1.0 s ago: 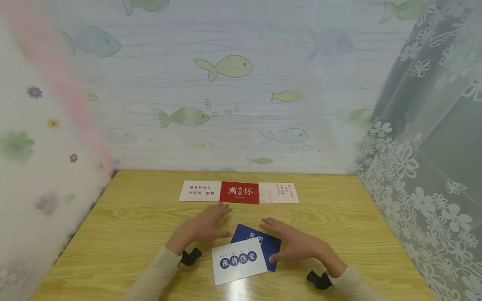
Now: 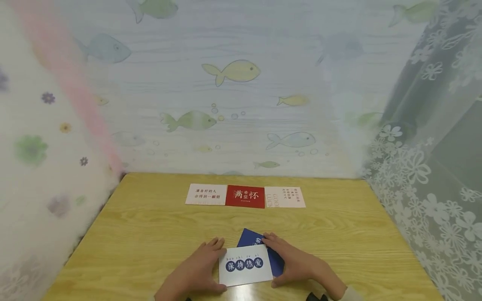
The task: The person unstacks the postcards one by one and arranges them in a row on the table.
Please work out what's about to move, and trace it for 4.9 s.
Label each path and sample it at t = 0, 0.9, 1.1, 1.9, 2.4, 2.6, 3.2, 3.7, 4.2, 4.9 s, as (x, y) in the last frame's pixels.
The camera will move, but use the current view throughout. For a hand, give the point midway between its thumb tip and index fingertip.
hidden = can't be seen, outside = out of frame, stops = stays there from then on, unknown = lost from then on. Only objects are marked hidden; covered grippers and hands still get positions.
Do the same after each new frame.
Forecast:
white postcard with blue circles: (245, 265) (246, 263) (245, 260) (240, 249) (232, 243) (227, 241) (214, 230) (198, 221) (180, 208) (168, 196)
left hand: (227, 270) (225, 266) (223, 259) (217, 250) (208, 245) (203, 243) (190, 234) (176, 223) (159, 209) (149, 197)
right hand: (263, 261) (262, 261) (262, 258) (260, 248) (253, 241) (248, 239) (234, 227) (216, 219) (197, 207) (185, 196)

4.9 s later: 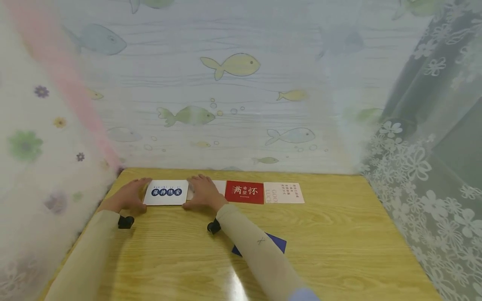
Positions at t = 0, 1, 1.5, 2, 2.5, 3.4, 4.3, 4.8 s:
left hand: (147, 194) (146, 190) (147, 192) (148, 191) (150, 188) (216, 234) (241, 241) (239, 244)
right hand: (183, 192) (181, 190) (182, 190) (182, 190) (180, 186) (241, 231) (275, 252) (276, 252)

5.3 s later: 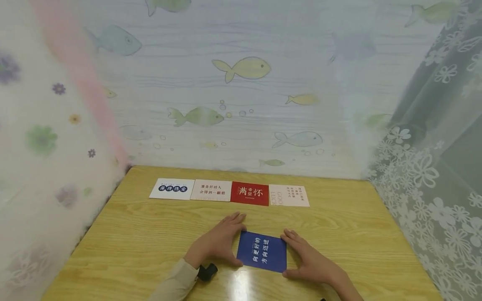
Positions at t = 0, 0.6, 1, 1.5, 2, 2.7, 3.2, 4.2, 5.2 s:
dark blue postcard with white text: (262, 251) (257, 241) (257, 244) (253, 249) (253, 251) (254, 251) (256, 247) (270, 238) (294, 237)
left hand: (243, 248) (243, 235) (244, 234) (236, 245) (235, 249) (236, 248) (237, 245) (249, 234) (271, 236)
right hand: (279, 254) (275, 254) (272, 252) (272, 253) (264, 254) (263, 256) (266, 251) (289, 241) (311, 239)

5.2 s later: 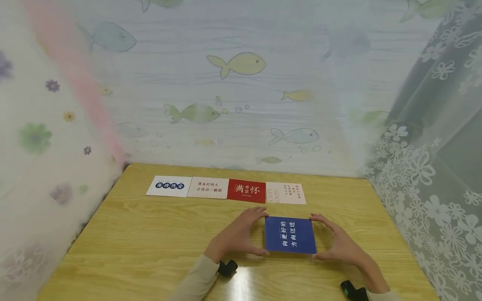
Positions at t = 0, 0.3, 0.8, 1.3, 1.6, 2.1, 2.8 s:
dark blue postcard with white text: (290, 235) (296, 231) (307, 221) (313, 216) (317, 212) (321, 204) (324, 197)
left hand: (266, 233) (273, 228) (285, 219) (293, 213) (296, 210) (301, 203) (305, 195)
right hand: (307, 236) (312, 233) (323, 224) (330, 218) (332, 213) (335, 206) (337, 197)

